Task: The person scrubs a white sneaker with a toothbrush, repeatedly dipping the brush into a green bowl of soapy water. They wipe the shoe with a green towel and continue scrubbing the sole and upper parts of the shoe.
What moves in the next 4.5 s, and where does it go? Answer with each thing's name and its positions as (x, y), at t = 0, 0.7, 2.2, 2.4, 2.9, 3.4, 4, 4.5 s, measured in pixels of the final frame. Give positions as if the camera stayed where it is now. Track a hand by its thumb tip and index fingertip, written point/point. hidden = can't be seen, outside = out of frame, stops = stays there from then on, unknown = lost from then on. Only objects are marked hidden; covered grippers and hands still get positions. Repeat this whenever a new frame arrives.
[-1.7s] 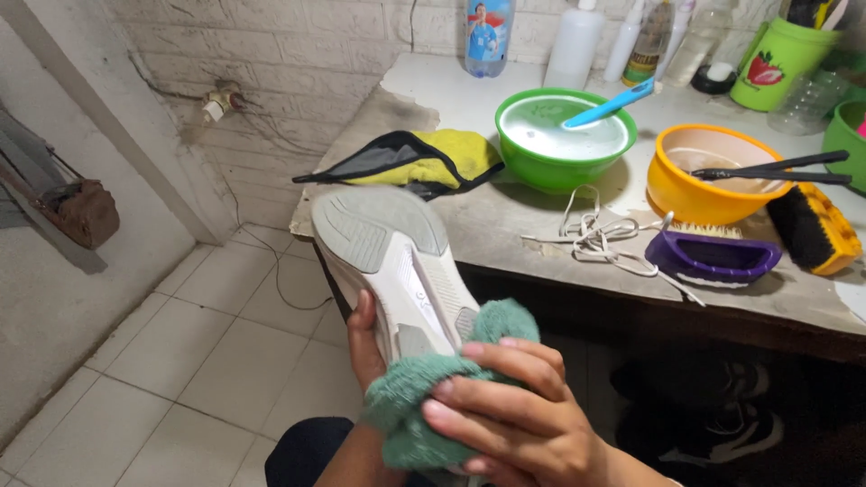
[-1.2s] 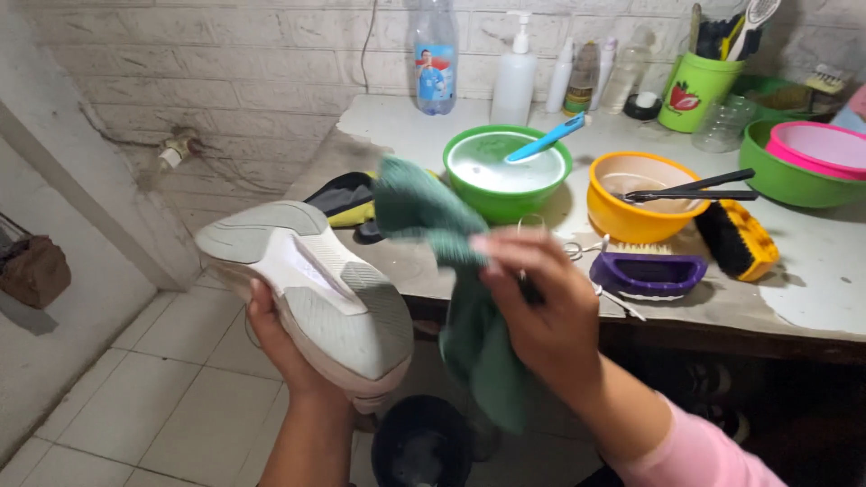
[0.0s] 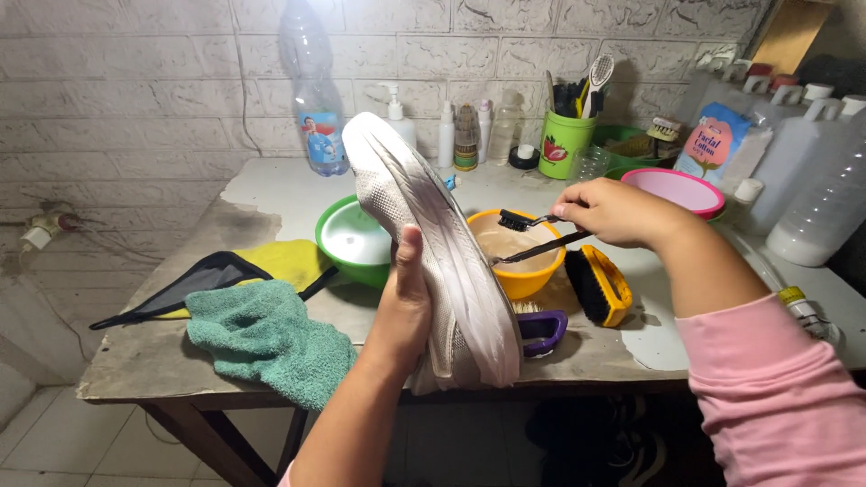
white sneaker: (436, 257) (372, 362) outside outside outside outside stops
black toothbrush: (544, 219) (544, 220) outside outside outside outside outside outside
left hand: (410, 210)/(434, 214) (316, 362)/(382, 340) outside outside outside outside stops
right hand: (560, 209)/(561, 225) (560, 234)/(553, 228) outside outside outside outside outside outside

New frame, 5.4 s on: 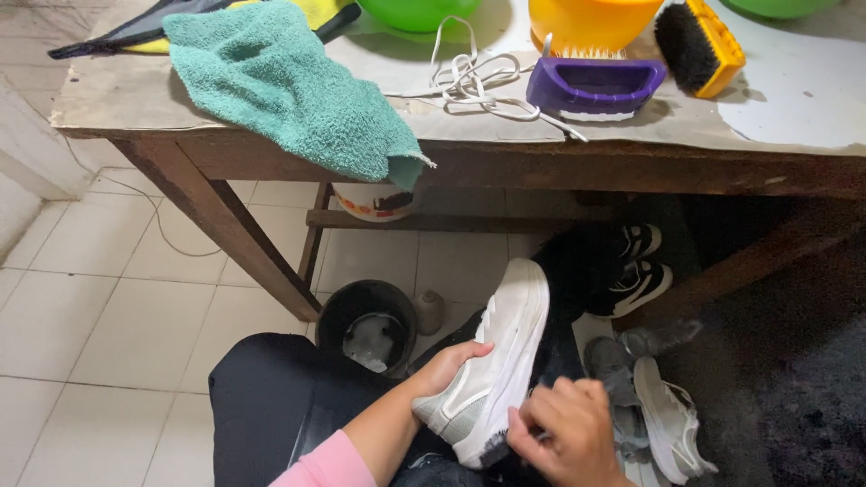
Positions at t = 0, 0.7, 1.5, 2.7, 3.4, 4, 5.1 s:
white sneaker: (492, 365) (492, 364) (488, 362) (490, 369) (481, 372) (475, 372) (502, 299)
black toothbrush: (528, 433) (566, 372) (571, 371) (585, 348) (557, 359) (553, 360) (640, 247)
left hand: (491, 349)/(506, 362) (490, 347)/(509, 361) (486, 346)/(504, 361) (489, 351)/(503, 365) (487, 352)/(496, 364) (480, 349)/(492, 371) (512, 269)/(548, 317)
right hand: (531, 392)/(546, 413) (552, 360)/(562, 382) (551, 356)/(564, 382) (554, 340)/(563, 359) (541, 341)/(555, 360) (537, 327)/(553, 337) (660, 240)/(660, 233)

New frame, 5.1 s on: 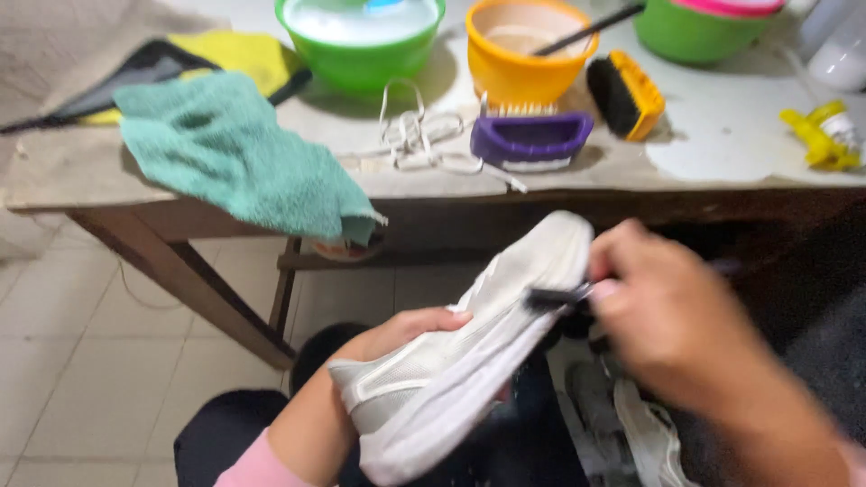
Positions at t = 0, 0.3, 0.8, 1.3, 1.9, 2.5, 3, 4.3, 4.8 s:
white sneaker: (460, 352) (458, 205) (439, 183) (434, 317) (453, 451) (441, 466) (450, 461) (445, 458) (452, 462)
black toothbrush: (582, 294) outside (547, 47) (644, 18) (566, 369) (550, 375) (560, 377) (530, 407) (571, 357)
left hand: (466, 321)/(506, 366) (458, 152)/(530, 194) (438, 131)/(509, 174) (430, 280)/(456, 317) (452, 427)/(464, 449) (446, 431)/(460, 461) (464, 427)/(475, 440) (453, 432)/(476, 417) (457, 432)/(477, 430)
right hand: (598, 286)/(598, 279) (655, 3)/outside (590, 49)/(541, 64) (683, 43)/(652, 17) (540, 364)/(554, 382) (531, 369)/(541, 386) (535, 366)/(554, 387) (504, 391)/(524, 417) (549, 348)/(560, 365)

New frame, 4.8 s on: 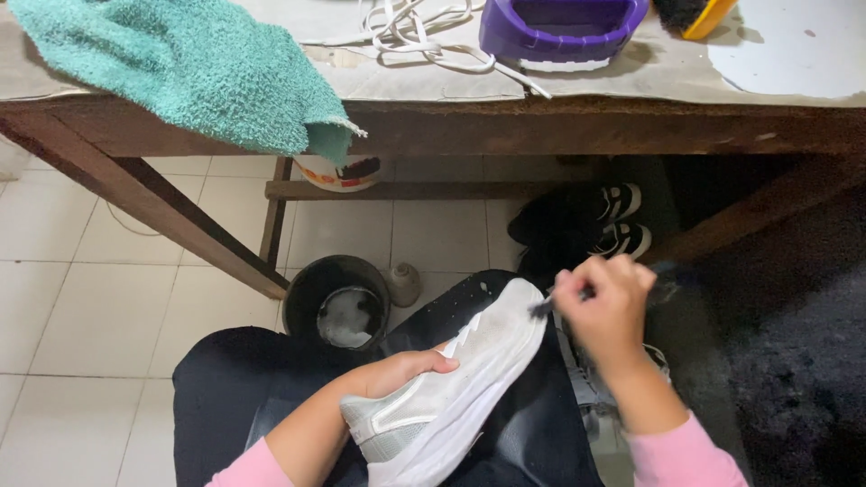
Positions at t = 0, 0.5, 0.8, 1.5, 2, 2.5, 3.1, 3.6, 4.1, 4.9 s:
black toothbrush: (582, 294) (597, 290) (587, 281) (547, 326) (572, 293) (573, 277) (572, 276) (565, 287) (564, 302) (580, 292)
right hand: (558, 284)/(569, 302) (570, 283)/(586, 299) (562, 280)/(575, 293) (533, 306)/(548, 318) (552, 287)/(564, 297) (558, 272)/(571, 284) (543, 269)/(568, 280) (532, 281)/(560, 291) (548, 278)/(561, 292) (568, 275)/(577, 286)

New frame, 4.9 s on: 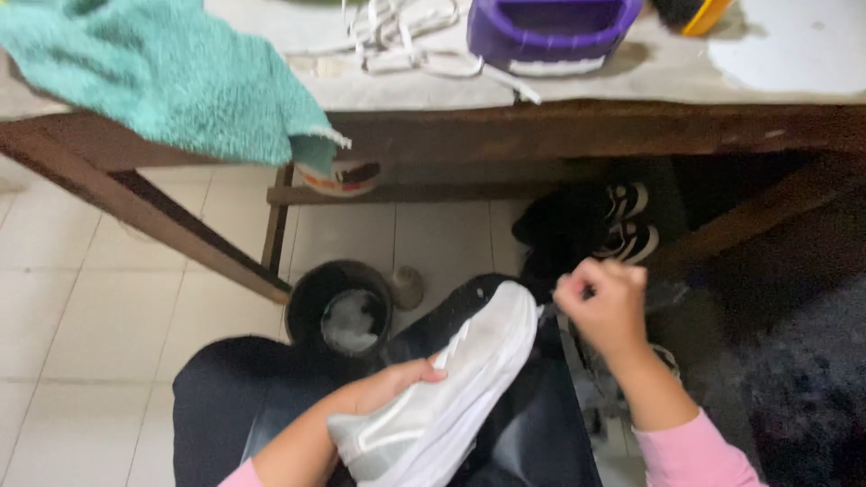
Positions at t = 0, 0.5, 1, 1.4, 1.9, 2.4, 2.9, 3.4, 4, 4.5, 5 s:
white sneaker: (441, 395) (444, 393) (455, 388) (460, 393) (455, 397) (465, 399) (463, 401) (463, 403) (463, 402) (466, 403) (461, 398)
black toothbrush: (582, 295) (578, 304) (574, 314) (567, 348) (563, 339) (597, 304) (579, 322) (562, 347) (550, 360) (602, 317) (584, 328)
left hand: (439, 372)/(466, 364) (445, 372)/(474, 351) (451, 358)/(468, 381) (460, 364)/(477, 374) (470, 367)/(476, 345) (473, 368)/(476, 343) (475, 366)/(482, 344) (483, 369)/(485, 338) (475, 372)/(479, 341) stops
right hand: (569, 277)/(579, 289) (557, 286)/(573, 302) (539, 312)/(550, 329) (545, 329)/(553, 349) (524, 325)/(544, 355) (563, 289)/(578, 319) (547, 307)/(568, 335) (530, 332)/(549, 357) (521, 338)/(545, 365) (567, 297)/(578, 328) (548, 313)/(566, 346)

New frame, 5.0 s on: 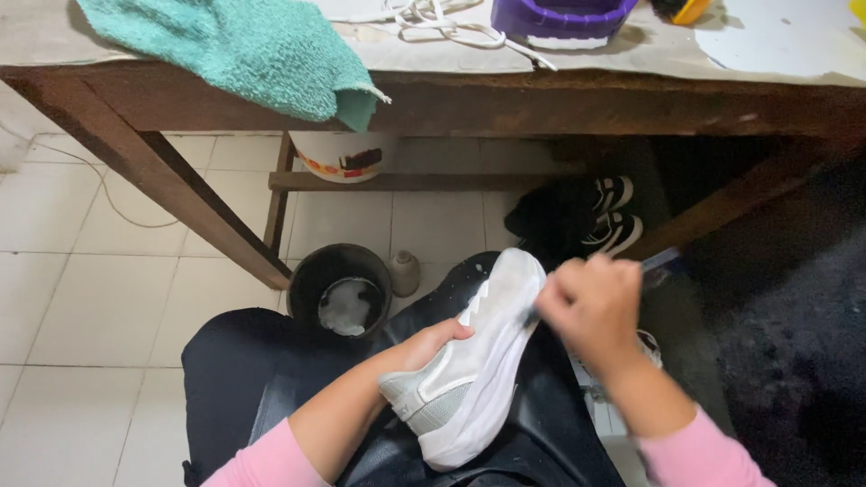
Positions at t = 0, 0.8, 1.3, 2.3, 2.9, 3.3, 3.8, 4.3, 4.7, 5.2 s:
black toothbrush: (585, 289) (532, 390) (526, 419) (549, 365) (532, 371) (545, 349) (535, 350) (498, 401) (522, 372) (511, 387)
left hand: (481, 339)/(479, 320) (465, 338)/(488, 345) (460, 336)/(480, 353) (460, 338)/(482, 349) (460, 340)/(480, 352) (468, 340)/(486, 340) (470, 340)/(489, 335) (468, 340)/(487, 331) (466, 340)/(485, 339) (467, 342)/(487, 328)
right hand: (552, 277)/(568, 306) (511, 362)/(535, 389) (506, 377)/(533, 409) (520, 351)/(540, 376) (504, 353)/(524, 371) (502, 350)/(524, 376) (501, 349)/(522, 369) (471, 379)/(493, 399) (493, 358)/(514, 377) (477, 382)/(500, 399)

